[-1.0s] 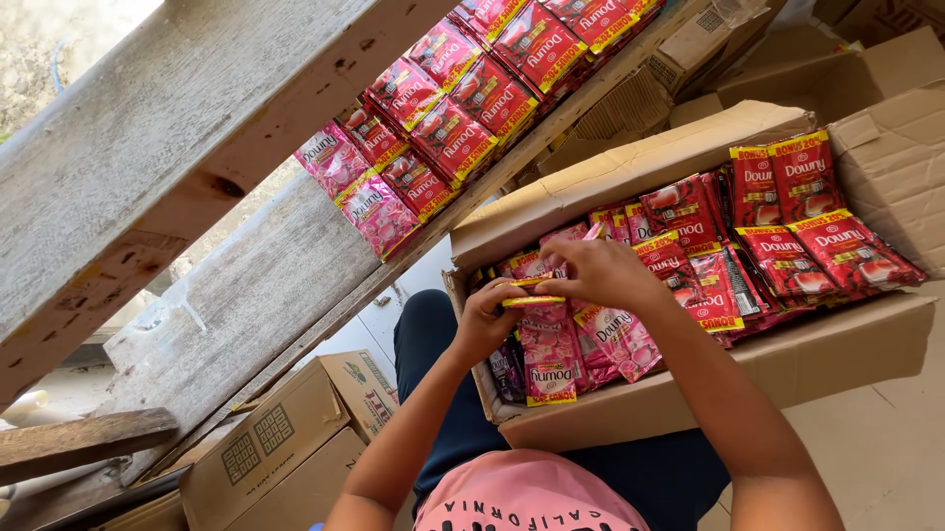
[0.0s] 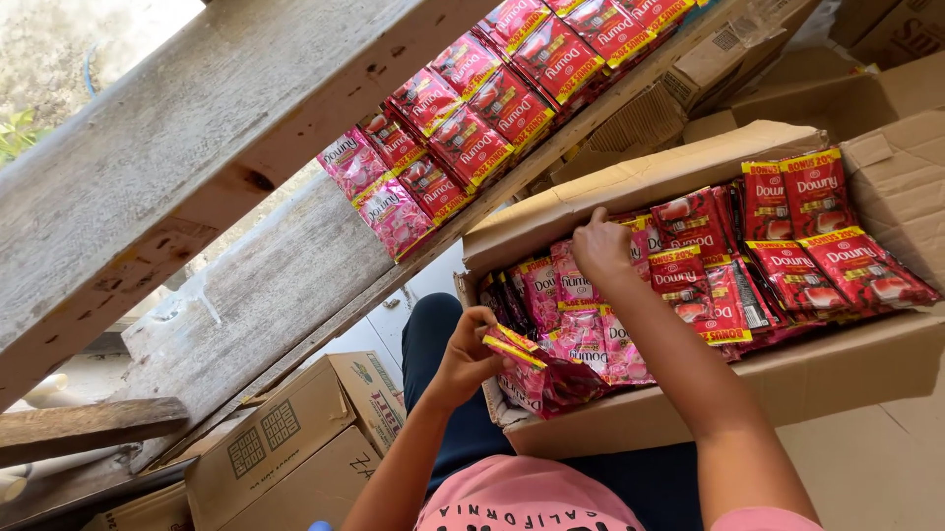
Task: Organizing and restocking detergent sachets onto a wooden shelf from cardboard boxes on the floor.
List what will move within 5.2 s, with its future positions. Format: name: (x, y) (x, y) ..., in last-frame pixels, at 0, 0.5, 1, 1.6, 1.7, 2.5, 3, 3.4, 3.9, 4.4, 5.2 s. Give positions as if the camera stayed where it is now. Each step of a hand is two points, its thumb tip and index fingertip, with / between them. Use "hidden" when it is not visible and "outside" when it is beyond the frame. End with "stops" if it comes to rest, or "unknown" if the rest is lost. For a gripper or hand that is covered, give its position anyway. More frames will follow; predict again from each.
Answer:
stack of pink Downy sachets: (537, 372) (533, 360) (516, 336) (503, 302) (507, 300) (468, 303) (360, 250) (379, 230) (385, 226) stops
left hand: (510, 361)/(504, 332) (519, 349)/(518, 332) (509, 330)/(503, 325) (481, 259)/(475, 250) (479, 250)/(478, 242) (487, 314)/(483, 292) (332, 219)/(341, 213) (358, 194)/(362, 185) (375, 206)/(373, 193) (373, 206)/(372, 196) (365, 203)/(373, 193)
right hand: (583, 241)/(594, 244) (577, 264)/(573, 259) (514, 318)/(515, 304) (527, 362)/(522, 268) (509, 347)/(524, 274) (484, 294)/(488, 265) (377, 278)/(389, 235) (379, 238)/(393, 209) (391, 244)/(402, 206) (400, 254)/(396, 225) (405, 249)/(400, 223)

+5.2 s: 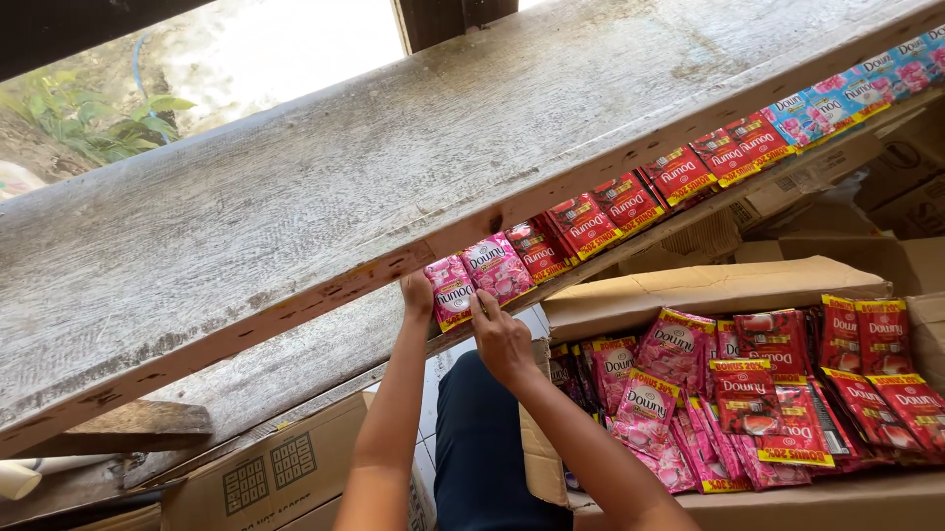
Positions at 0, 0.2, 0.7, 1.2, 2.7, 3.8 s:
stack of pink Downy sachets: (450, 291) (443, 285) (429, 279) (430, 274) (485, 274) (485, 274)
folded pink Downy sachet strip: (675, 350) (675, 350) (675, 350) (675, 350) (684, 375) (877, 412)
left hand: (418, 259)/(427, 250) (409, 255)/(422, 249) (405, 262)/(396, 246) (436, 266)/(388, 253) (649, 356)/(655, 356) (646, 434)/(660, 426)
right hand: (474, 321)/(474, 294) (474, 320)/(474, 292) (481, 332)/(484, 298) (633, 338)/(651, 313) (703, 397)/(696, 379) (670, 440)/(658, 397)

